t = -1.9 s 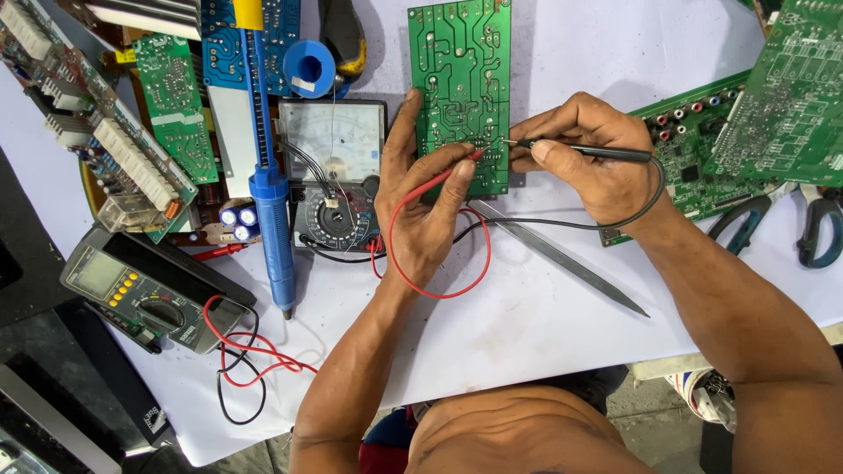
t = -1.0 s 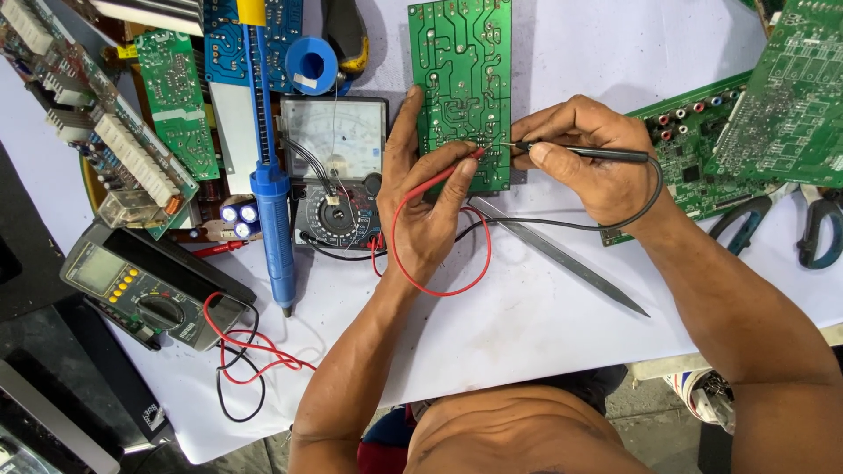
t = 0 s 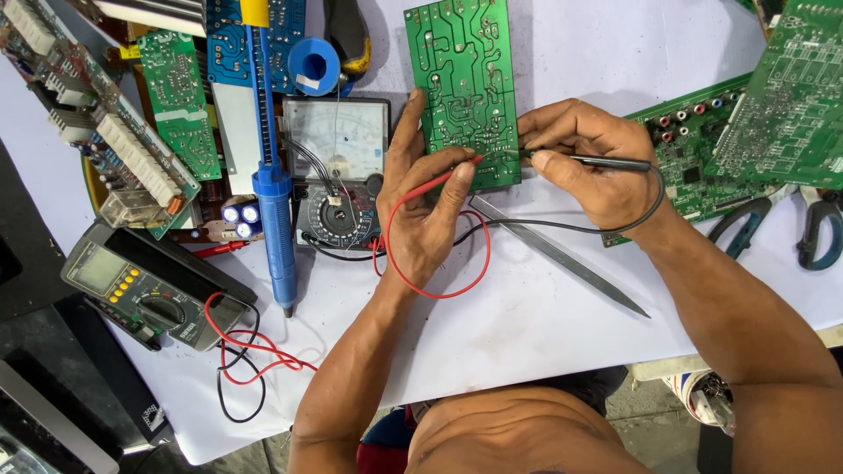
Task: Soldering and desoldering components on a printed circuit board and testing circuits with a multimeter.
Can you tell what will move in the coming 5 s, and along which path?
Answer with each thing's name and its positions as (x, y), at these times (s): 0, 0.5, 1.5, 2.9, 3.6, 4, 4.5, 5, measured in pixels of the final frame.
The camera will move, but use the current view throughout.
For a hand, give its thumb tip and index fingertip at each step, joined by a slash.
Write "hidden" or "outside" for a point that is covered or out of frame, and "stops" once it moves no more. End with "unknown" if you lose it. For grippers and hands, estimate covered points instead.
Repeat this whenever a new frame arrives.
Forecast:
black multimeter probe: (587, 159) (589, 155) (590, 153) (577, 162) (577, 158) (569, 161) stops
right hand: (539, 156)/(531, 148) (539, 153)/(534, 145) (539, 154)/(535, 145) (528, 162)/(522, 153) (527, 158)/(522, 144) (520, 162)/(517, 145) stops

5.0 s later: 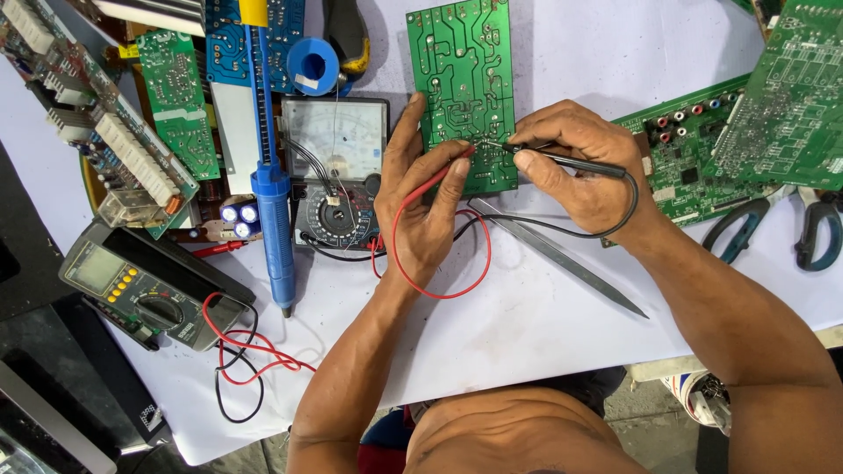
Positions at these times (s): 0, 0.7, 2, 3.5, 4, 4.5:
red multimeter probe: (439, 175) (440, 175) (433, 174) (425, 175) (428, 179) (419, 178)
black multimeter probe: (565, 161) (563, 158) (538, 188) (549, 184) stops
left hand: (462, 165)/(467, 147) (465, 160)/(465, 140) (456, 163)/(462, 146) (447, 166)/(457, 154) (453, 167)/(466, 160) (442, 165)/(456, 158)
right hand: (519, 158)/(515, 144) (526, 151)/(520, 136) (501, 177)/(499, 152) (505, 174)/(504, 152) (511, 180)/(506, 161) (508, 180)/(505, 160)

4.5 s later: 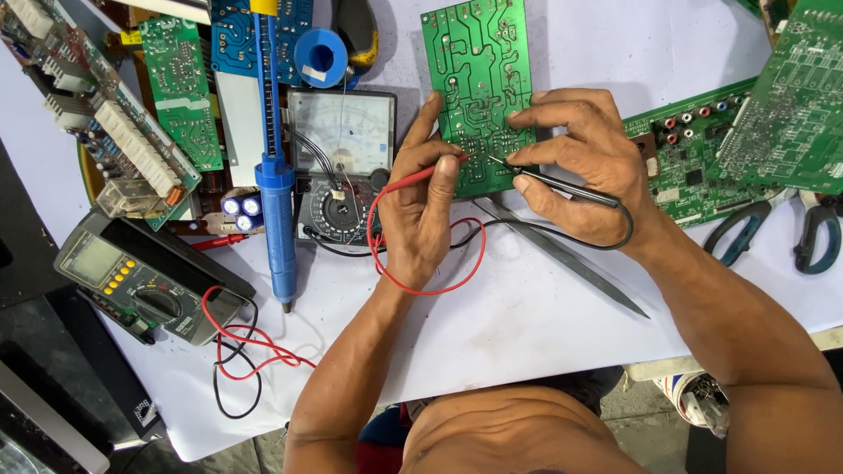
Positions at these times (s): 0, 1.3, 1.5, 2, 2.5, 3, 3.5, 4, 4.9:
black multimeter probe: (560, 184) (535, 192) (534, 196) (534, 195) (537, 189) (528, 189) (531, 188) (536, 200) (535, 202)
right hand: (516, 177)/(514, 157) (495, 183)/(492, 158) (498, 183)/(493, 159) (496, 183)/(492, 159) (499, 179)/(495, 154) (490, 172)/(490, 145) (494, 171)/(493, 148) (499, 192)/(492, 167) (497, 195)/(490, 169)

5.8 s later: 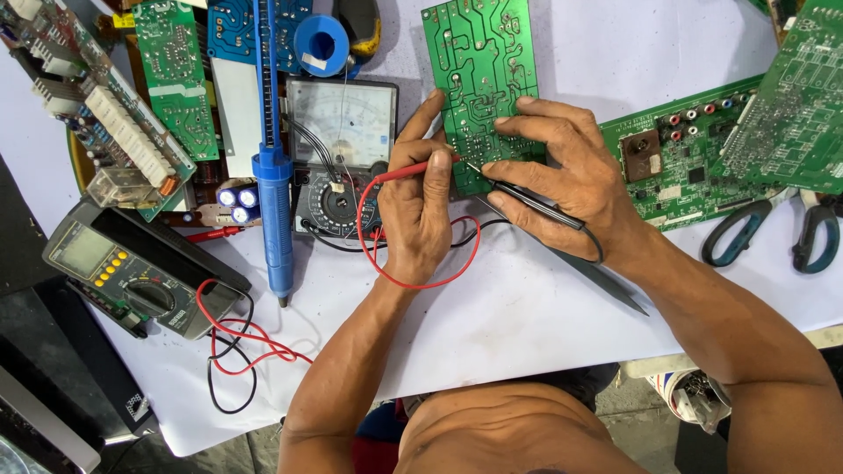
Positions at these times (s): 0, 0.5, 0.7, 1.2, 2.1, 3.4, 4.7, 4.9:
red multimeter probe: (416, 169) (415, 169) (414, 170) (418, 170) (424, 169) (439, 173) (430, 172) (420, 171)
black multimeter probe: (531, 201) (524, 203) (523, 202) (544, 198) (547, 197) (553, 184) (554, 198) (545, 197)
left hand: (436, 157)/(451, 155) (434, 157)/(447, 155) (436, 157)/(449, 155) (441, 157)/(450, 156) (449, 159)/(459, 154) (464, 161)/(472, 148) (457, 160)/(468, 155) (446, 159)/(461, 154)
right hand: (492, 193)/(488, 167) (485, 194)/(480, 167) (485, 193)/(481, 168) (503, 186)/(498, 164) (506, 182)/(502, 161) (511, 172)/(510, 148) (513, 180)/(509, 160) (505, 186)/(500, 161)

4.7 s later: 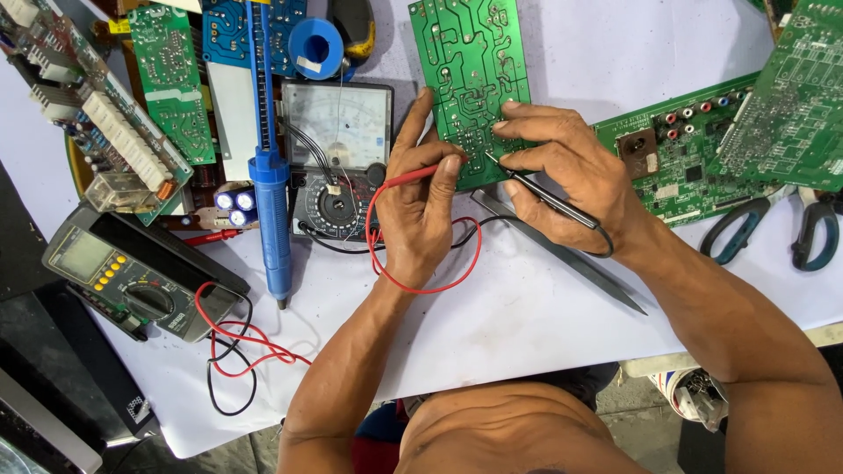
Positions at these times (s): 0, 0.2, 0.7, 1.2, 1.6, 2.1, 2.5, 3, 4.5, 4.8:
green printed circuit board: (473, 92) (472, 93) (471, 96) (484, 103) (488, 111) (488, 111) (488, 111) (488, 111) (476, 99) (476, 105)
red multimeter probe: (424, 172) (414, 171) (412, 171) (424, 179) (426, 167) (445, 157) (441, 158) (442, 162) (446, 153) (447, 157)
black multimeter probe: (548, 198) (539, 196) (536, 194) (566, 170) (573, 154) (566, 144) (567, 143) (566, 153) (561, 154) (560, 141)
left hand: (451, 160)/(462, 155) (440, 160)/(456, 155) (441, 158)/(453, 150) (452, 161)/(454, 156) (460, 149)/(452, 128) (476, 141)/(474, 128) (471, 141)/(468, 133) (472, 142)/(467, 133) (468, 141)/(461, 119) (470, 139)/(464, 118)
right hand: (507, 180)/(503, 160) (499, 186)/(495, 161) (496, 186)/(491, 160) (520, 164)/(515, 143) (525, 144)/(526, 126) (510, 137)/(510, 123) (514, 134)/(516, 124) (518, 146)/(516, 130) (515, 145)/(511, 118) (519, 132)/(515, 104)

